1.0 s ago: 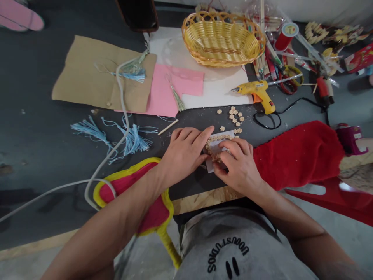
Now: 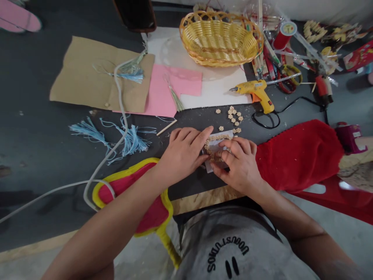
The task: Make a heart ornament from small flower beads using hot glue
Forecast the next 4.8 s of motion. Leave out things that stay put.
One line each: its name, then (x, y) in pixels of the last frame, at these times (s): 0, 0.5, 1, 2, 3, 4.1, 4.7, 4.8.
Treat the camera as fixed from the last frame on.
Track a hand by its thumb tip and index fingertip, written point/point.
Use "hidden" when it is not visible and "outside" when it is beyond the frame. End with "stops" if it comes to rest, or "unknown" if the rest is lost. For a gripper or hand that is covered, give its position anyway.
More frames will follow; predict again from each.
right hand: (214, 161)/(218, 159) (213, 161)/(216, 157) (207, 164)/(213, 153) (213, 165)/(218, 158) (216, 161)/(216, 158) (241, 160)/(237, 159) (242, 161)/(236, 157) (236, 160)/(232, 155)

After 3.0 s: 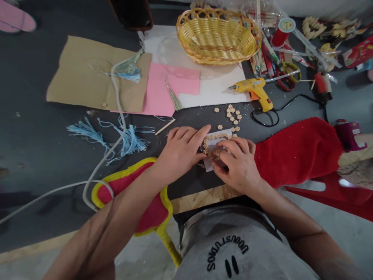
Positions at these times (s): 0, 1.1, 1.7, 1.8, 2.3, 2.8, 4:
small cream flower bead: hidden hidden hidden hidden (220, 155) (232, 164) (231, 166)
left hand: (210, 153)/(209, 128) (208, 152)/(208, 126) (204, 149)/(208, 126) (205, 149)/(207, 126) (205, 149)/(207, 125) (207, 150)/(207, 125) (212, 176)/(213, 153)
right hand: (215, 160)/(215, 156) (240, 159)/(236, 158) (241, 159)/(235, 155) (235, 159)/(230, 154) (219, 160)/(219, 157) (233, 166)/(233, 164) (245, 165)/(240, 162)

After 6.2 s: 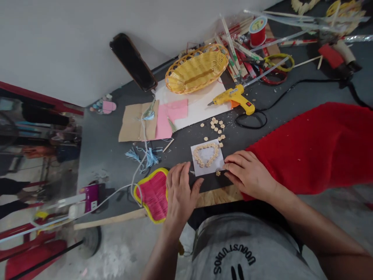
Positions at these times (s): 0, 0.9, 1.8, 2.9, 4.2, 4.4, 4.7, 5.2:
small cream flower bead: hidden (219, 145) (219, 145) (219, 145) (231, 153) (228, 154) (204, 167) (203, 167)
left hand: (199, 179)/(191, 165) (212, 190)/(208, 173) (208, 191)/(210, 177) (211, 191)/(209, 174) (213, 193)/(208, 175) (212, 193)/(208, 175) (213, 194)/(209, 176) (217, 196)/(209, 177)
right hand: (226, 172)/(224, 169) (219, 160)/(218, 160) (200, 165)/(202, 162) (219, 156)/(217, 157) (231, 156)/(227, 152) (230, 155)/(228, 154) (206, 169)/(204, 168) (204, 170)/(201, 169)

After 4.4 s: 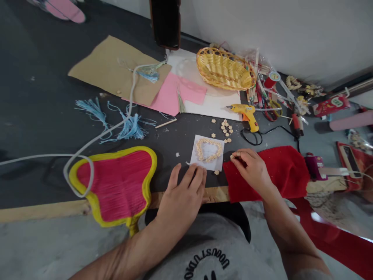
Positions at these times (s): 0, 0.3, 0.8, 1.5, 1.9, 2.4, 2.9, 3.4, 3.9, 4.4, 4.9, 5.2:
small cream flower bead: (232, 157) (211, 162) (205, 162) hidden hidden hidden hidden hidden hidden hidden hidden hidden
left hand: (204, 191)/(206, 172) (204, 192)/(206, 173) (207, 196)/(205, 174) (206, 195)/(206, 171) (201, 194)/(200, 180) (201, 194)/(201, 176) (201, 194)/(201, 177) (207, 194)/(205, 173) (206, 192)/(208, 173) stops
right hand: (235, 159)/(233, 158) (215, 165)/(214, 163) (207, 165)/(204, 163) (220, 163)/(216, 159) (212, 176)/(205, 170) (205, 174)/(201, 166) (210, 175)/(204, 168) (238, 174)/(233, 167) (235, 176)/(229, 169) (221, 178)/(221, 170) (222, 176)/(221, 174) (241, 168)/(237, 165)

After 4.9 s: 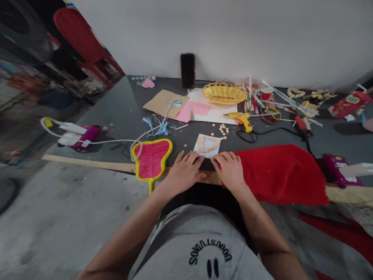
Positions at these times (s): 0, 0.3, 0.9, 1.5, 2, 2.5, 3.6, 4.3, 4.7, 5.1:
yellow hot glue gun: (241, 117) (241, 117) (241, 117) (241, 117) (243, 117) (251, 114) (240, 123) (231, 130) (233, 129) (231, 136)
left hand: (203, 173)/(204, 159) (204, 174)/(204, 158) (202, 173)/(204, 158) (200, 176)/(202, 160) (200, 178)/(202, 160) (199, 177)/(202, 159) (197, 172)/(201, 160) (194, 135)/(194, 137) (195, 140)/(194, 142) (199, 144)/(195, 141)
right hand: (213, 161)/(214, 161) (228, 154)/(228, 155) (232, 147)/(231, 148) (246, 122)/(249, 121) (242, 121)/(247, 122) (249, 117)/(252, 121) (235, 127)/(235, 128) (228, 130)/(225, 134) (230, 129)/(228, 133) (228, 137)/(227, 144)

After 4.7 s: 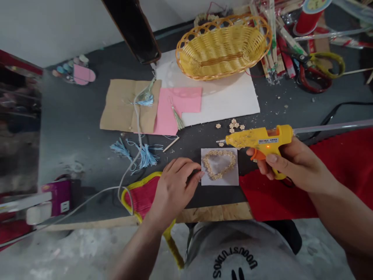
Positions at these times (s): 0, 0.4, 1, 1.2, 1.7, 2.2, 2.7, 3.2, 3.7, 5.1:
yellow hot glue gun: (263, 140) (261, 150) (259, 146) (259, 148) (251, 151) (243, 157) (242, 157) (242, 158) (243, 158) (271, 101)
left hand: (201, 172)/(200, 170) (208, 169)/(200, 164) (207, 166)/(203, 167) (207, 165)/(204, 168) (205, 166)/(204, 168) stops
right hand: (265, 155)/(257, 155) (260, 165)/(257, 171) (260, 163)/(257, 167) (258, 165)/(258, 170) (254, 166)/(246, 163) (248, 169)/(240, 169) (247, 168)/(243, 171) (248, 171)/(247, 173) (249, 171)/(247, 174) (284, 110)/(280, 100)

